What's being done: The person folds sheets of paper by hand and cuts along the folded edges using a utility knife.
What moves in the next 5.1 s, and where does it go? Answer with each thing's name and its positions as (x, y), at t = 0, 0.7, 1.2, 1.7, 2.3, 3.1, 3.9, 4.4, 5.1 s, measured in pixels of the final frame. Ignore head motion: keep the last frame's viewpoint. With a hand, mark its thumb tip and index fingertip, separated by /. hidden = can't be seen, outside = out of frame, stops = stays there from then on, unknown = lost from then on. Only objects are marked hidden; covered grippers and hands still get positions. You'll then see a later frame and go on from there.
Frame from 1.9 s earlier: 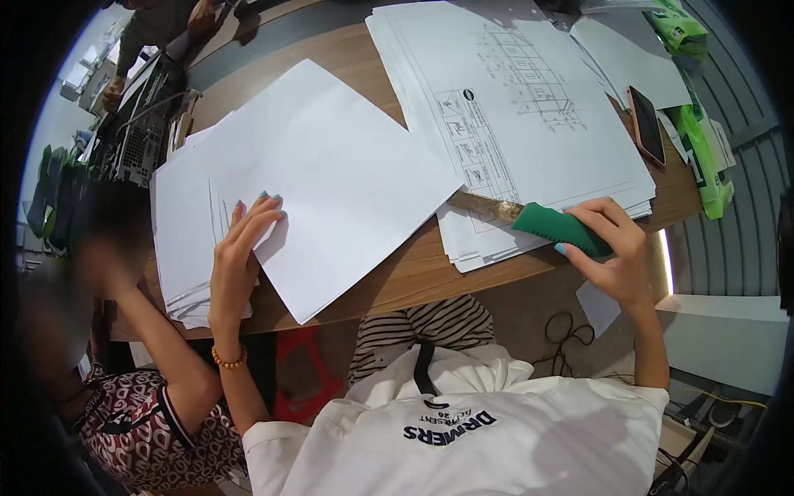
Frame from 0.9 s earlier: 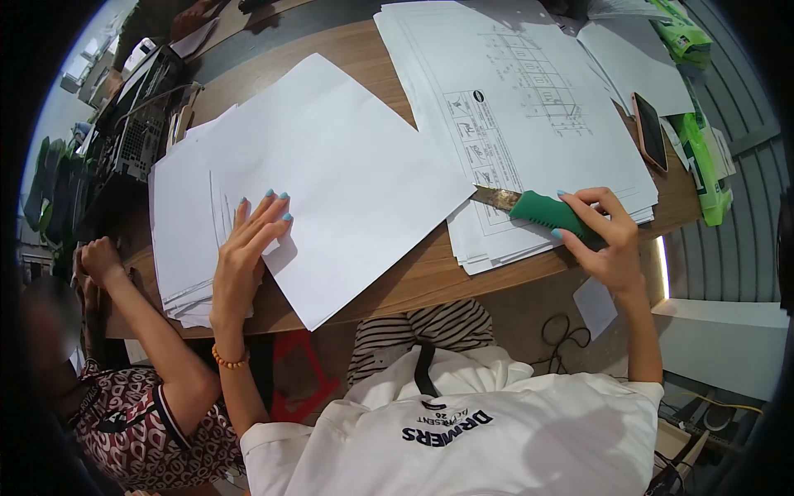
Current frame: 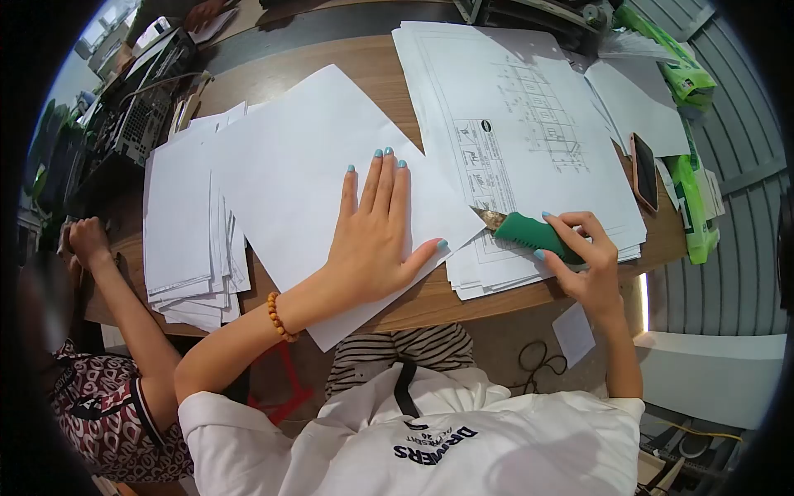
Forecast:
green utility knife: (522, 231) (472, 155) (387, 75) (411, 53) stops
folded white paper sheet: (335, 202) (336, 198) (331, 195) (325, 192) (338, 176) (421, 25) (304, 124) (309, 128) (327, 133)
right hand: (547, 254)/(551, 220) (501, 175)/(500, 144) (406, 84)/(409, 67) (380, 86)/(391, 77) (385, 120)/(375, 101) (483, 81)/(482, 64) (440, 131)/(413, 121) (431, 136)/(407, 125) (428, 148)/(396, 107)

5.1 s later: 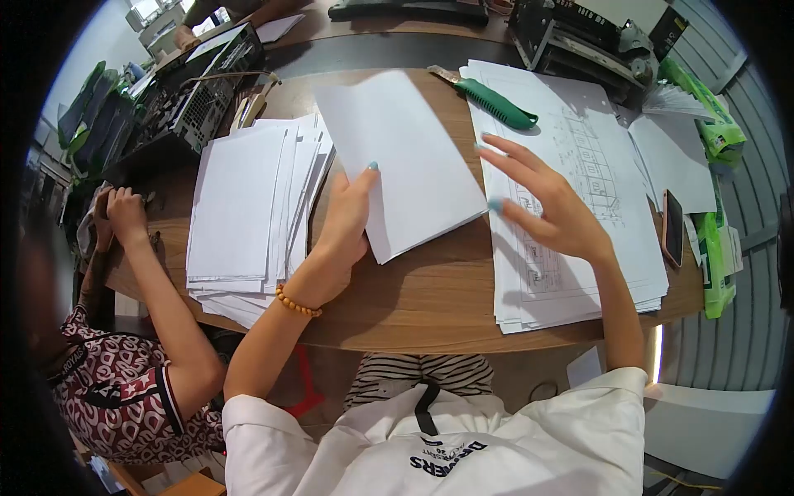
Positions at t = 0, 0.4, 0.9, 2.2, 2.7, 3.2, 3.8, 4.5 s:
green utility knife: (484, 95) (484, 95) (484, 95) (487, 90) (546, 244) (521, 227) (513, 204) (484, 171)
folded white paper sheet: (403, 164) (404, 177) (400, 182) (389, 170) (386, 171) stops
left hand: (376, 165)/(375, 166) (375, 181)/(375, 183) (370, 184)/(375, 181) (364, 170)/(339, 150) (430, 169)/(394, 126) (437, 188)/(394, 139) (437, 194)/(393, 142) (435, 195)/(391, 143)
right hand: (502, 198)/(481, 157) (433, 125)/(434, 111) (415, 43)/(408, 50) (479, 103)/(487, 85) (555, 264)/(558, 231) (525, 248)/(529, 215) (523, 221)/(523, 188) (492, 184)/(486, 153)

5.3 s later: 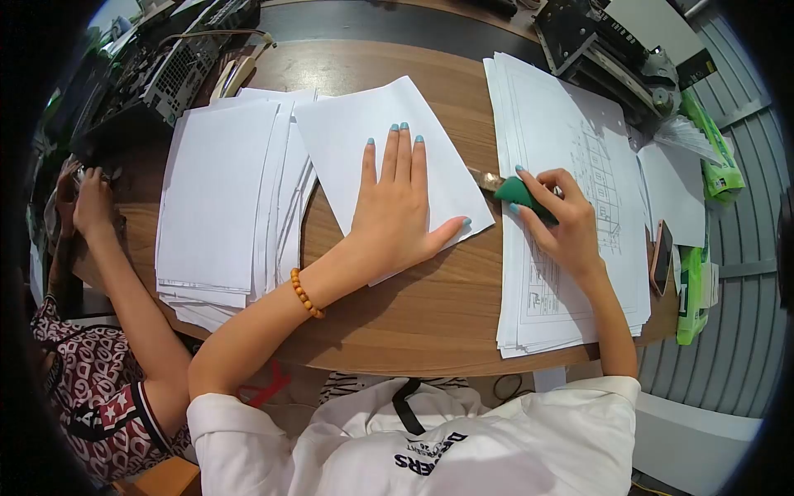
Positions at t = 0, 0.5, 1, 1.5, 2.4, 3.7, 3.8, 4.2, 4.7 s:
green utility knife: (516, 192) (451, 93) (462, 86) stops
folded white paper sheet: (390, 174) (390, 174) (390, 172) (421, 94) (226, 184) stops
paper sheet with technical drawing: (574, 192) (574, 192) (574, 192) (574, 192) (574, 192) (565, 282) (557, 269) (558, 265) (537, 267)
left hand: (455, 217)/(416, 145) (455, 217)/(414, 143) (462, 213)/(413, 130) (487, 316)/(511, 298) (473, 298)/(486, 286) (479, 209)/(454, 148) (473, 184)/(444, 148) (481, 224)/(477, 210) (484, 218)/(473, 197)
right hand: (522, 208)/(521, 172) (456, 105)/(458, 79) (449, 122)/(451, 120) (481, 70)/(475, 77) (511, 184)/(513, 139) (611, 312)/(603, 296) (582, 242)/(573, 229) (535, 209)/(524, 190) (568, 319)/(574, 283)

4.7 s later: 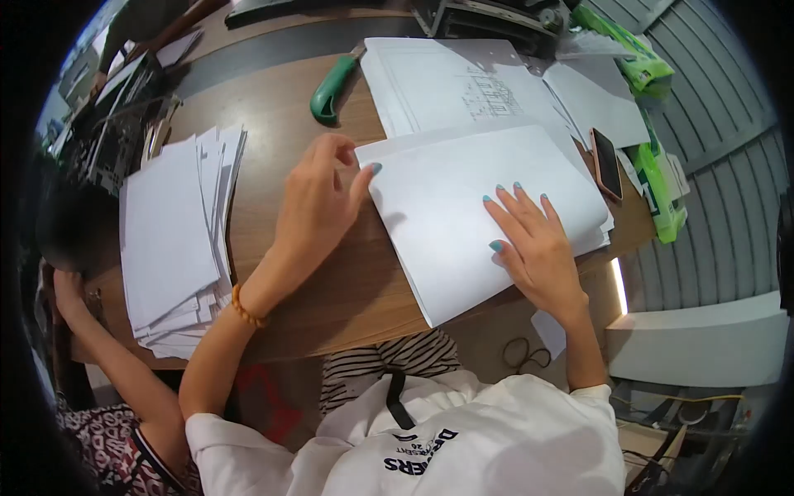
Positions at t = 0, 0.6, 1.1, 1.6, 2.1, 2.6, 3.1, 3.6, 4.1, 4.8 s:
paper sheet with technical drawing: (478, 217) (493, 197) (489, 195) (488, 194) (482, 198) (482, 204) (487, 199) (485, 200) (478, 195) (417, 232)
left hand: (370, 173)/(357, 161) (460, 233)/(472, 193) (459, 239)/(474, 194) (472, 262)/(480, 203) unknown
right hand: (502, 242)/(493, 204) (488, 237)/(489, 200) (482, 232)/(485, 198) (483, 231)/(483, 196) (546, 210)/(543, 176) (512, 274)/(540, 236) (419, 362)/(428, 311) (525, 288)/(521, 253) (588, 229)/(601, 207) (473, 339)/(469, 289)

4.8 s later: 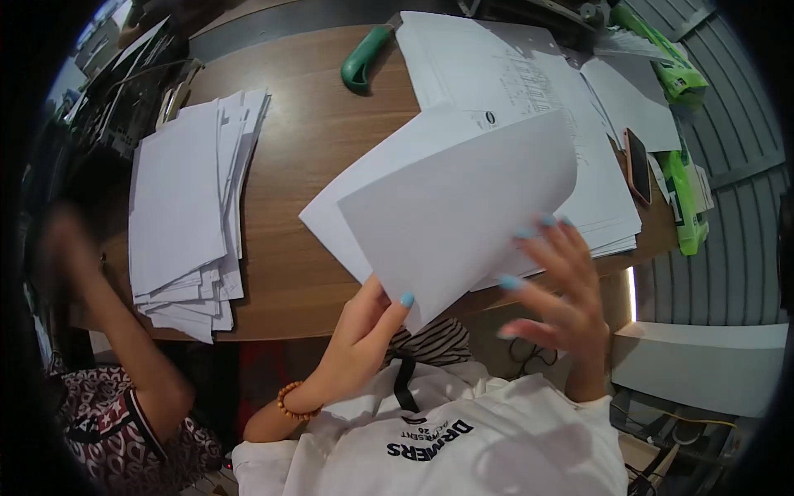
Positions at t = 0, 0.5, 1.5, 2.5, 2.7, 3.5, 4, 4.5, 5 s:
green utility knife: (370, 50) (370, 50) (370, 50) (370, 50) (370, 50) (370, 50) (381, 41) (512, 205) (488, 237)
paper sheet with technical drawing: (447, 213) (410, 208) (403, 199) (414, 206) (417, 208) (266, 240) (223, 123) (288, 161) (287, 163)
left hand: (408, 300)/(414, 266) (355, 304)/(337, 264) (385, 298)/(354, 233) unknown
right hand: (498, 335)/(502, 280) (431, 308)/(392, 247) (423, 287)/(382, 233) (531, 249)/(518, 199) (561, 220)/(561, 172) (409, 98)/(374, 3) (368, 72)/(381, 48) (553, 259)/(526, 194) (508, 267)/(500, 233)

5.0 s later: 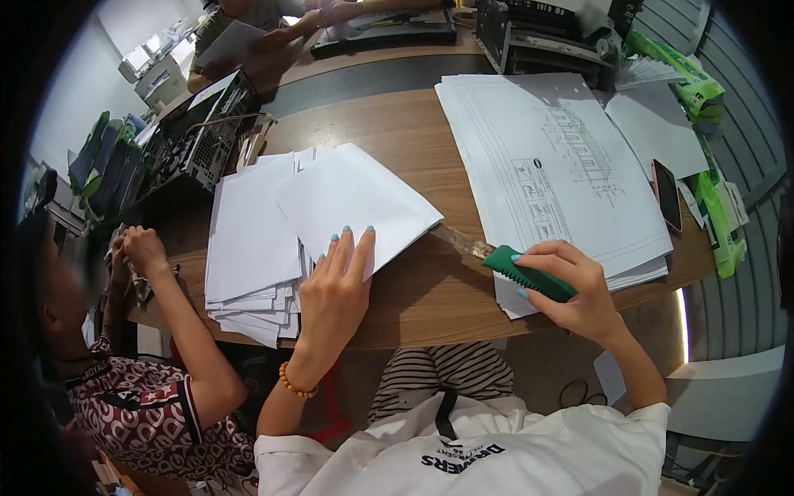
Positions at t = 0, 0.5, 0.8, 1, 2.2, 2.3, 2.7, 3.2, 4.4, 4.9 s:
green utility knife: (515, 268) (515, 282) (506, 298) (504, 309) (520, 385) (510, 379) (510, 364) (495, 329) (499, 311) (473, 254)
paper sheet with technical drawing: (356, 208) (362, 219) (384, 223) (372, 225) hidden hidden (387, 258) stops
left hand: (358, 269)/(366, 233) (364, 276)/(375, 247) (388, 292)/(392, 259) (425, 264)/(392, 227) unknown
right hand: (532, 292)/(522, 262) (531, 302)/(521, 273) (526, 316)/(516, 286) (523, 324)/(514, 297) (532, 397)/(520, 375) (524, 392)/(511, 369) (523, 371)/(507, 351) (508, 337)/(493, 312) (515, 326)/(499, 296) (495, 269)/(481, 241)

